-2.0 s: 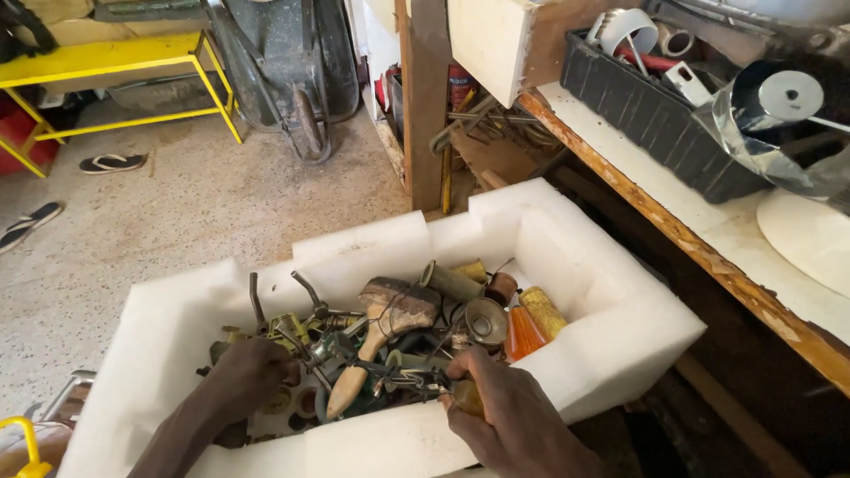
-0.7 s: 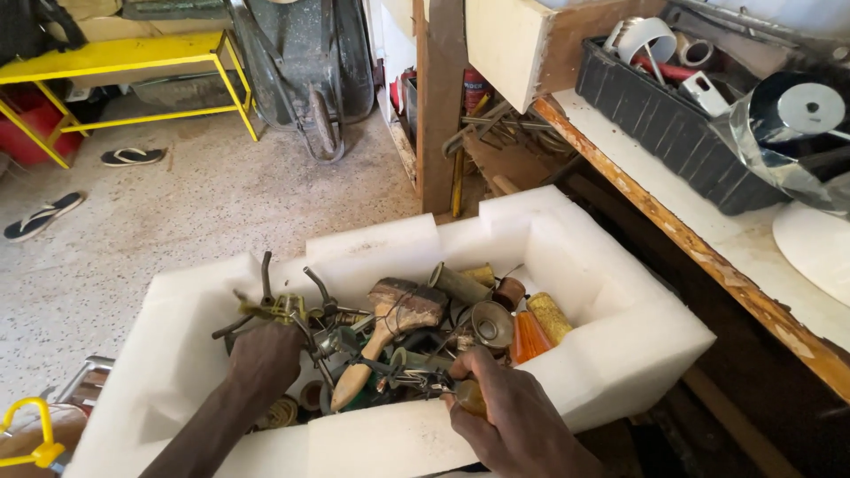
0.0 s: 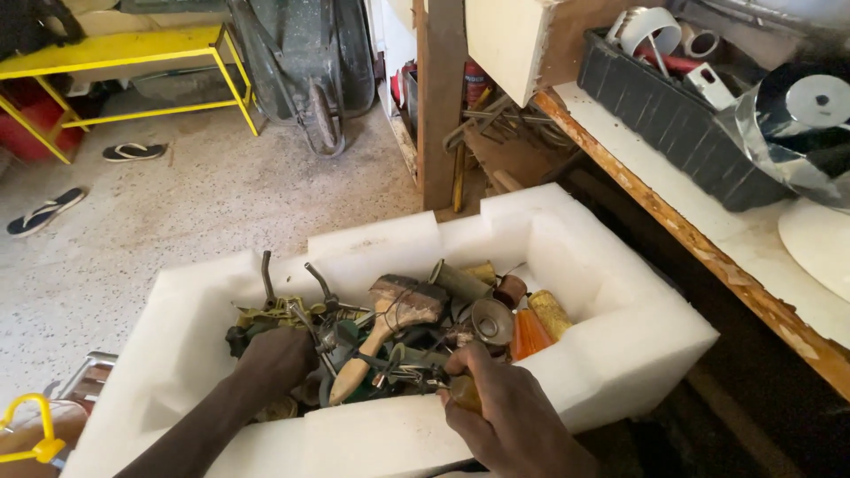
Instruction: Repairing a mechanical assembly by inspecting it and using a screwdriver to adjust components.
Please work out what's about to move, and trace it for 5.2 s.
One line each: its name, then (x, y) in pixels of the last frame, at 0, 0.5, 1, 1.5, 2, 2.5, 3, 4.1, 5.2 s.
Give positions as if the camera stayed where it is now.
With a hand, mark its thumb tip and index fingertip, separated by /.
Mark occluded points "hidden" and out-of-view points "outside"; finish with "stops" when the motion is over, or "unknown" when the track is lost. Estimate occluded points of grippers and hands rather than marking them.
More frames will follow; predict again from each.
black plastic assembly with metal tracks: (405, 374) (405, 353) (400, 299) (418, 273) (415, 274) (412, 264) (410, 269) (410, 267) (390, 268)
screwdriver with amber handle: (464, 392) (462, 369) (502, 364) (518, 325) (511, 294) (436, 289) (456, 266) (430, 293) (464, 260)
left hand: (306, 357)/(294, 367) (300, 336)/(279, 366) (309, 265)/(325, 262) (331, 280)/(331, 290) (378, 284)/(389, 291) (395, 289)/(406, 292) (389, 301)/(386, 284) (398, 297)/(391, 252) (359, 301)/(389, 253)
right hand: (438, 399)/(450, 380) (440, 379)/(448, 364) (452, 314)/(456, 315) (486, 248)/(490, 255) (476, 209)/(461, 228) (400, 291)/(396, 276) (424, 275)/(419, 288) (402, 299)/(400, 287) (423, 273)/(423, 261)

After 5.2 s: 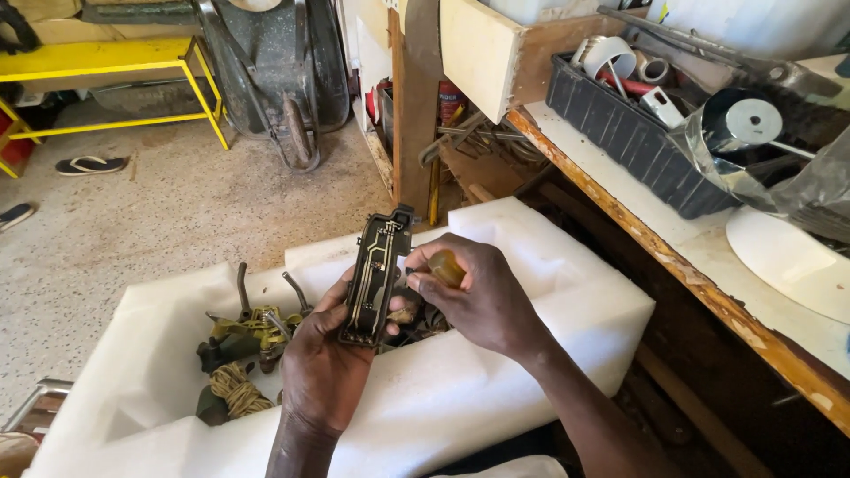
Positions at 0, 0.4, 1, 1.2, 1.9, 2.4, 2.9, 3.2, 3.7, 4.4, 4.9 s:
black plastic assembly with metal tracks: (376, 278) (380, 275) (381, 271) (384, 272) (387, 277) (388, 293) (393, 294) (391, 294) (387, 289) (391, 277) (381, 271)
screwdriver with amber handle: (448, 268) (426, 271) (428, 275) (432, 277) (426, 283) (423, 303) (423, 310) (426, 306) (422, 303) (435, 288) (441, 274)
left hand: (346, 310)/(374, 264) (354, 321)/(382, 267) (362, 327)/(378, 272) (366, 330)/(382, 275) (374, 330)/(387, 275) (388, 304)/(385, 285) (388, 312)/(376, 283) (386, 309)/(373, 284) (382, 302)/(387, 284) (389, 293)/(381, 275) (376, 293)/(375, 276)
right hand: (409, 282)/(408, 270) (391, 278)/(392, 259) (395, 283)/(395, 267) (397, 288)/(396, 270) (395, 284)/(392, 265) (404, 311)/(385, 279) (399, 315)/(389, 289) (395, 316)/(391, 289) (397, 307)/(382, 281) (406, 296)/(393, 270) (398, 275)/(412, 257)

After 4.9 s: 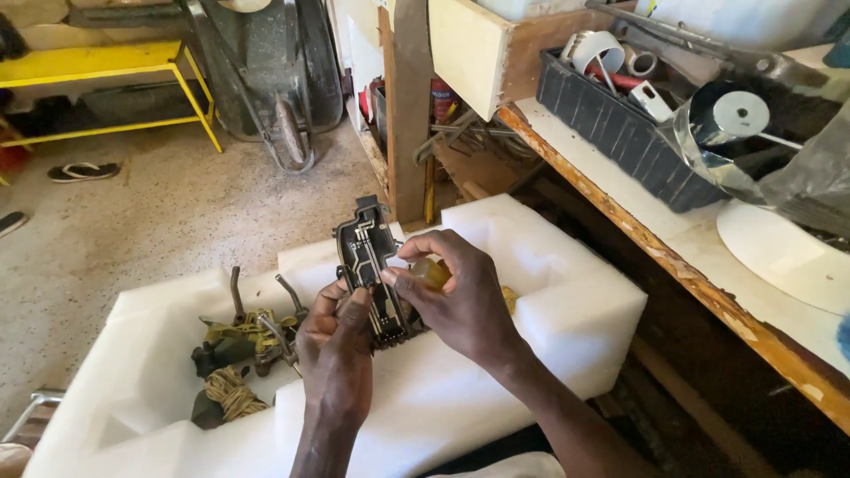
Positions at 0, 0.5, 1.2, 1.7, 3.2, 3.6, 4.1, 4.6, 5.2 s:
black plastic assembly with metal tracks: (371, 272) (373, 272) (361, 265) (353, 276) (349, 278) (351, 277) (353, 281) (360, 287) (348, 288)
screwdriver with amber handle: (430, 274) (426, 290) (409, 300) (437, 281) (402, 297) (411, 285) (412, 287) (416, 288) (408, 302)
left hand: (367, 294)/(366, 278) (372, 301)/(355, 281) (370, 304)/(353, 286) (361, 300)/(348, 297) (342, 308)/(351, 295) (365, 308)/(357, 294) (373, 311)/(375, 275) (365, 310)/(379, 290) (363, 321)/(366, 279)
right hand: (387, 276)/(401, 258) (387, 297)/(387, 285) (378, 298)/(381, 286) (387, 292)/(384, 290) (375, 305)/(374, 301) (378, 294)/(376, 278) (379, 293)/(383, 283) (384, 293)/(382, 287) (375, 305)/(376, 291)

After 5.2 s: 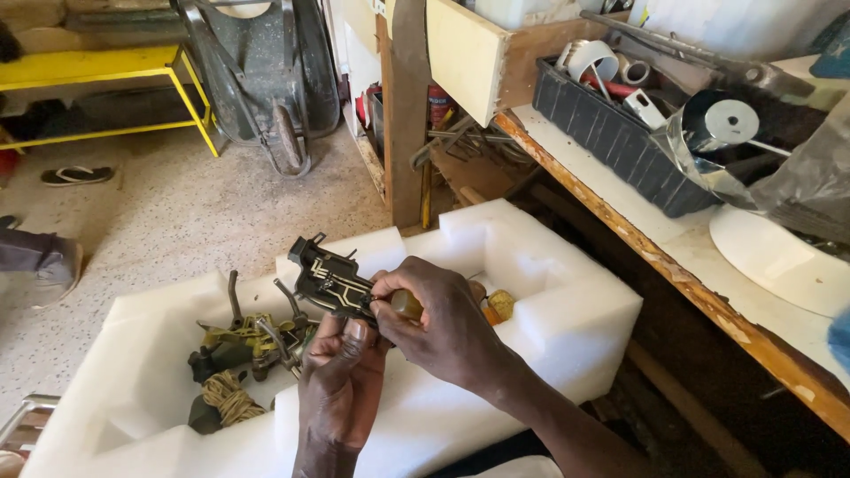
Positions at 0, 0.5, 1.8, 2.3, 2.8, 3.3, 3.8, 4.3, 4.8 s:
black plastic assembly with metal tracks: (348, 291) (351, 290) (355, 294) (355, 295) (352, 294) (351, 294) (354, 294) (364, 298) (371, 304)
screwdriver with amber handle: (408, 305) (408, 309) (411, 312) (411, 308) (417, 306) (414, 310) (418, 309) (432, 291) (408, 323)
left hand: (364, 323)/(366, 283) (373, 326)/(376, 301) (366, 328)/(370, 318) (365, 328)/(373, 303) (366, 328)/(373, 297) (369, 331)/(376, 291) (363, 329)/(362, 321) (346, 316)/(357, 291) (360, 317)/(374, 309)
right hand: (375, 308)/(376, 294) (379, 310)/(376, 297) (374, 311)/(370, 303) (380, 310)/(368, 290) (377, 309)/(378, 299) (379, 310)/(380, 298) (376, 310)/(379, 300) (389, 296)/(390, 290) (379, 312)/(362, 308)

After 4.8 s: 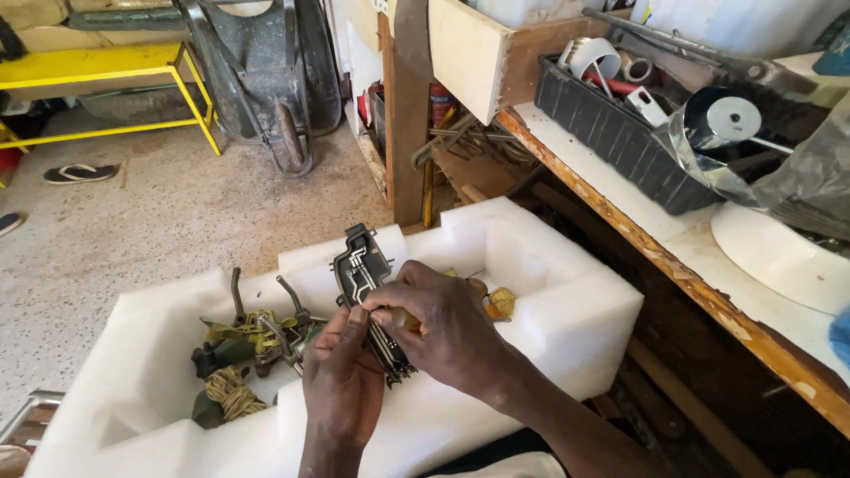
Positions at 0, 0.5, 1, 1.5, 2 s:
black plastic assembly with metal tracks: (372, 300) (373, 300) (358, 308) (335, 298) (304, 299)
screwdriver with amber handle: (409, 319) (412, 320) (527, 238) (452, 240) (405, 312)
left hand: (361, 313)/(375, 306) (362, 311)/(380, 298) (298, 288)/(343, 265) (284, 301)/(305, 272) (239, 303)/(276, 270)
right hand: (380, 309)/(364, 304) (380, 316)/(371, 304) (497, 227)/(485, 235) (467, 214)/(474, 216) (378, 319)/(382, 300)

